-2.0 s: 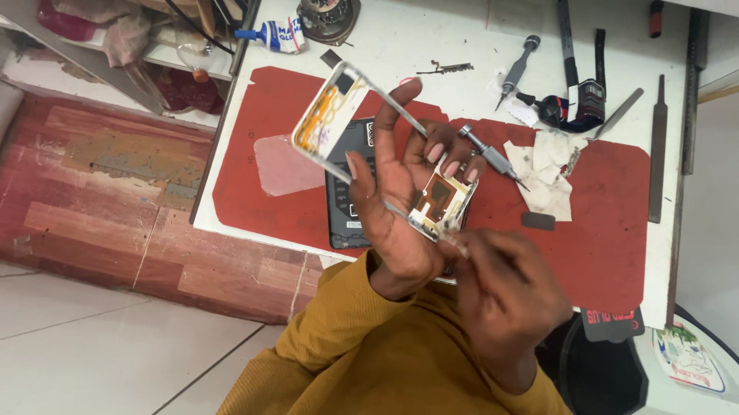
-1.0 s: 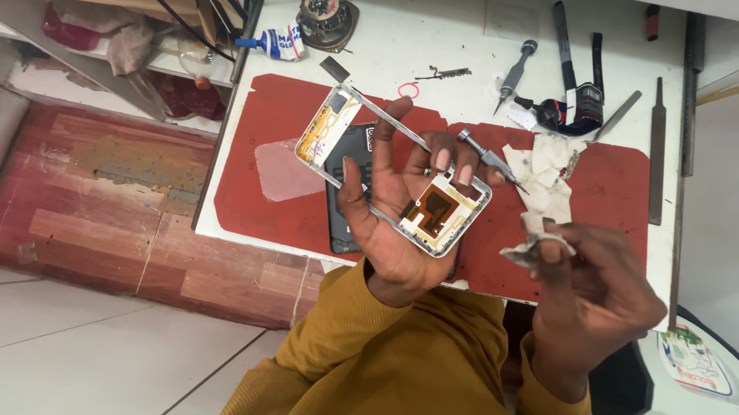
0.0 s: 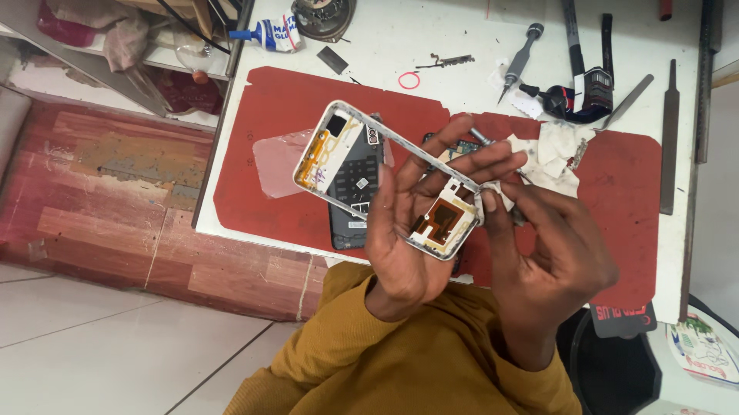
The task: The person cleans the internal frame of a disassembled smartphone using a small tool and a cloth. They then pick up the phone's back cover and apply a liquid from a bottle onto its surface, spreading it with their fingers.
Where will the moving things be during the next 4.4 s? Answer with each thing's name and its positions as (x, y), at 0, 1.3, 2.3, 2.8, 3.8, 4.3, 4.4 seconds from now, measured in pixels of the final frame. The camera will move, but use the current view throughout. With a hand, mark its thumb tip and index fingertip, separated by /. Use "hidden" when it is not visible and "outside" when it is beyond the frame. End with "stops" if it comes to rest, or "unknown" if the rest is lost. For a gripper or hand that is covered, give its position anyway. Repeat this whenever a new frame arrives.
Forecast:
white phone mid-frame: (389, 180) (457, 200) (461, 219) (484, 235) (463, 249) (456, 261) (455, 261)
stained white cleaning cloth: (498, 195) (523, 218) (515, 210) (567, 200) (519, 220) (508, 214) (503, 229)
left hand: (385, 164)/(468, 130) (481, 204)/(495, 144) (497, 246)/(515, 172) (498, 267)/(520, 191) (452, 194)/(492, 167) (446, 211)/(490, 182) (451, 211)/(497, 182)
right hand: (491, 195)/(510, 184) (519, 219)/(534, 199) (524, 207)/(538, 200) (570, 193)/(593, 177) (518, 208)/(534, 195) (503, 218)/(519, 204) (506, 221)/(522, 206)

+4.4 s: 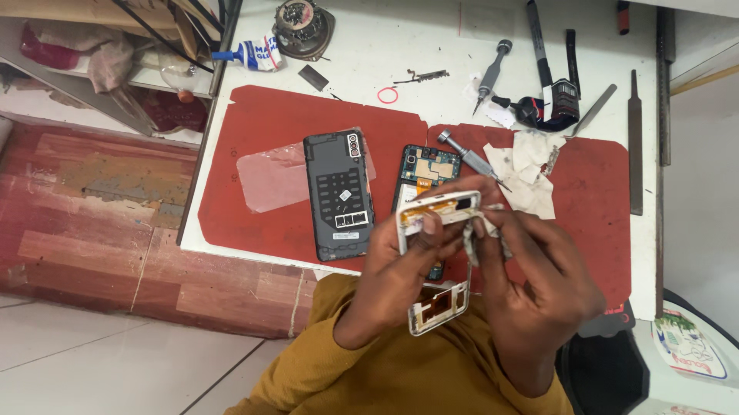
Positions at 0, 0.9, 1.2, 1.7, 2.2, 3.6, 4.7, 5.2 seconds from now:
white phone mid-frame: (439, 263) (449, 287) (433, 279) (238, 167) (253, 177) (259, 222) stops
stained white cleaning cloth: (482, 231) (496, 227) (518, 209) (577, 204) stops
dark gray phone back cover: (339, 195) (339, 195) (339, 195) (339, 195) (339, 195) (326, 180) (330, 174) (317, 165)
white SIM tray: (351, 219) (351, 219) (351, 219) (351, 219) (351, 219) (335, 212) (339, 211) (324, 212)
left hand: (432, 215)/(476, 187) (438, 244)/(482, 227) (399, 237)/(462, 210) (225, 68)/(230, 55) (282, 120)/(273, 101) (319, 144)/(313, 98) (331, 134)/(339, 88) (316, 126)/(325, 74)
right hand: (487, 224)/(501, 209) (500, 229)/(505, 217) (527, 205)/(536, 193) (557, 211)/(573, 179) (477, 222)/(492, 204) (338, 274)/(353, 223) (343, 258)/(364, 194) (332, 260)/(354, 190)

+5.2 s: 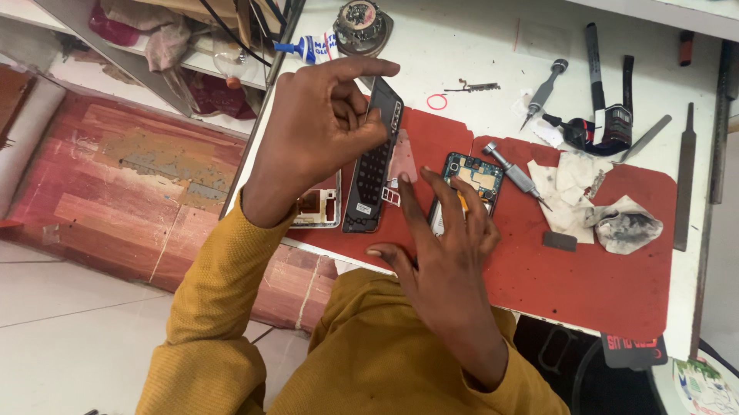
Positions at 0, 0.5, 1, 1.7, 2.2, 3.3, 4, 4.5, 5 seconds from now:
dark gray phone back cover: (374, 156) (365, 138) (380, 136) (419, 160) (449, 184) (430, 167) (406, 162) stops
left hand: (377, 118)/(394, 69) (357, 97)/(368, 45) (359, 91)/(357, 31) (378, 126)/(328, 44) (461, 194)/(490, 161) (447, 157)/(467, 118) (424, 156)/(441, 117) (413, 150)/(439, 111) (421, 153)/(453, 132)
right hand: (369, 250)/(401, 186) (370, 252)/(402, 192) (414, 220)/(423, 211) (483, 232)/(484, 199) (490, 207)/(506, 181) (535, 227)/(533, 232) (517, 213)/(526, 193) (555, 225)/(559, 220) (473, 250)/(486, 239)

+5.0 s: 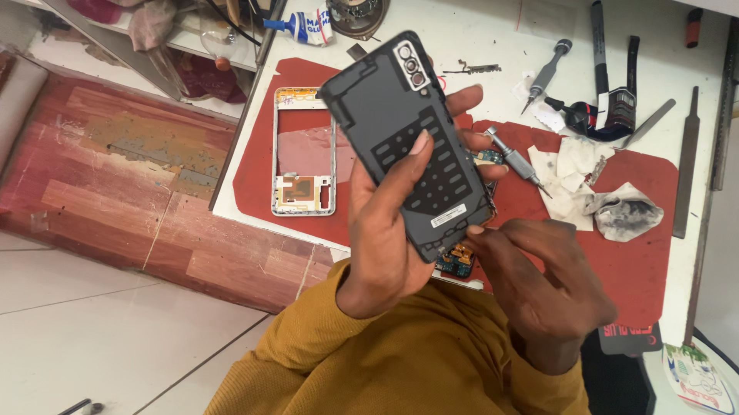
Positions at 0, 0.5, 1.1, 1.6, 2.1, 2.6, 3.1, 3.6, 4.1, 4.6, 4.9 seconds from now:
dark gray phone back cover: (406, 146) (441, 175) (437, 208) (423, 218) (402, 240) (410, 241) (463, 256) (478, 261) (477, 264) (487, 278) (475, 268)
clear plastic bottle: hidden hidden hidden hidden hidden outside (664, 83) (619, 97) (623, 90) (677, 98) (690, 114)
left hand: (417, 138)/(451, 116) (444, 148)/(486, 148) (380, 135)/(475, 120) (381, 141)/(462, 123) (359, 161)/(456, 159) (370, 151)/(443, 107) (423, 171)/(525, 246) (446, 167)/(525, 273) (442, 172)/(521, 272) (462, 187)/(531, 287) (450, 175)/(522, 272)
right hand: (470, 239)/(484, 227) (494, 256)/(481, 236) (566, 241)/(581, 213) (433, 241)/(441, 205) (441, 200)/(457, 159) (602, 70)/(649, 23) (640, 38)/outside (599, 74)/(668, 8) (616, 69)/(682, 7) (628, 72)/(686, 11) (628, 77)/(686, 14)

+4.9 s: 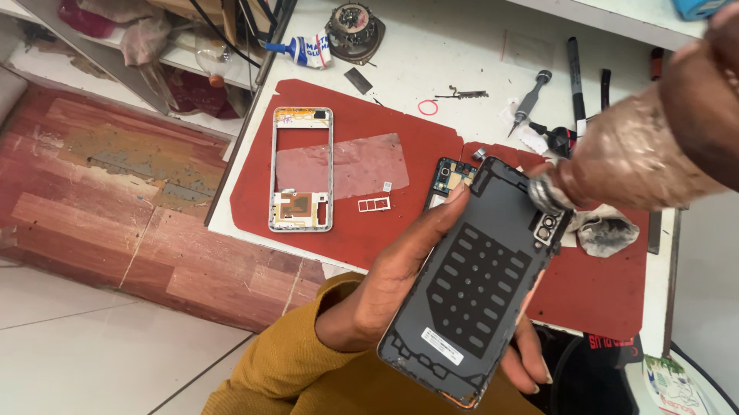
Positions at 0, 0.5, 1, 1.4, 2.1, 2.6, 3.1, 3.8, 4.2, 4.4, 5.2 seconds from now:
dark gray phone back cover: (476, 282) (482, 287) (492, 275) (501, 251) (501, 234) (484, 220) (460, 190) (449, 193) (450, 193) (452, 183) (446, 183)
clear plastic bottle: (652, 144) (626, 138) (612, 134) (593, 121) (581, 206) (579, 148) (571, 113) (546, 86) (544, 96) (549, 157) (547, 179)
left hand: (448, 196)/(521, 286) (451, 206)/(517, 299) (440, 178)/(543, 262) (442, 183)/(536, 214) (440, 183)/(514, 192) (430, 154)/(518, 163) (415, 136)/(481, 141) (409, 144)/(464, 153) (412, 143)/(466, 147) (412, 143)/(459, 135) (403, 142)/(454, 124)
right hand: (600, 111)/(644, 60) (589, 129)/(637, 58) (569, 134)/(610, 63) (569, 120)/(598, 57) (569, 153)/(578, 111) (562, 132)/(571, 86) (500, 108)/(515, 94) (461, 144)/(522, 99) (489, 128)/(508, 111) (480, 170)/(510, 154) (485, 183)/(492, 162)

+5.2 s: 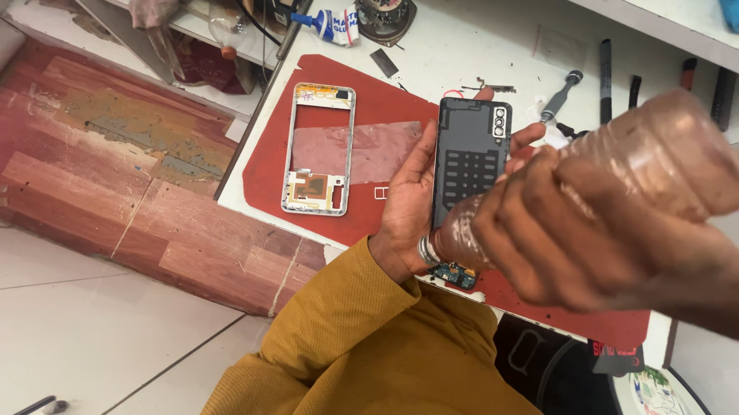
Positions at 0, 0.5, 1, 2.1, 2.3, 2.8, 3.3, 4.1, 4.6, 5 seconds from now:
dark gray phone back cover: (471, 179) (467, 177) (453, 164) (426, 154) (427, 158) (414, 151) (396, 156) (418, 170) (452, 189) (461, 191)
clear plastic bottle: (589, 184) (585, 197) (571, 210) (596, 202) (613, 184) (612, 193) (621, 191) (620, 202) (627, 200) (629, 204)
left hand: (431, 133)/(487, 119) (423, 116)/(486, 93) (407, 106)/(465, 82) (375, 127)/(396, 79) (376, 136)/(396, 81) (348, 144)/(392, 94) (320, 160)/(361, 91) (349, 165)/(423, 113) (392, 146)/(445, 94) (405, 142)/(468, 96)
right hand: (520, 183)/(531, 161) (531, 197)/(532, 191) (566, 196)/(544, 181) (610, 182)/(596, 179) (594, 146)/(593, 145) (611, 165)/(616, 159) (626, 157)/(632, 144) (627, 156)/(620, 157) (629, 147)/(632, 153) (628, 156)/(633, 161)

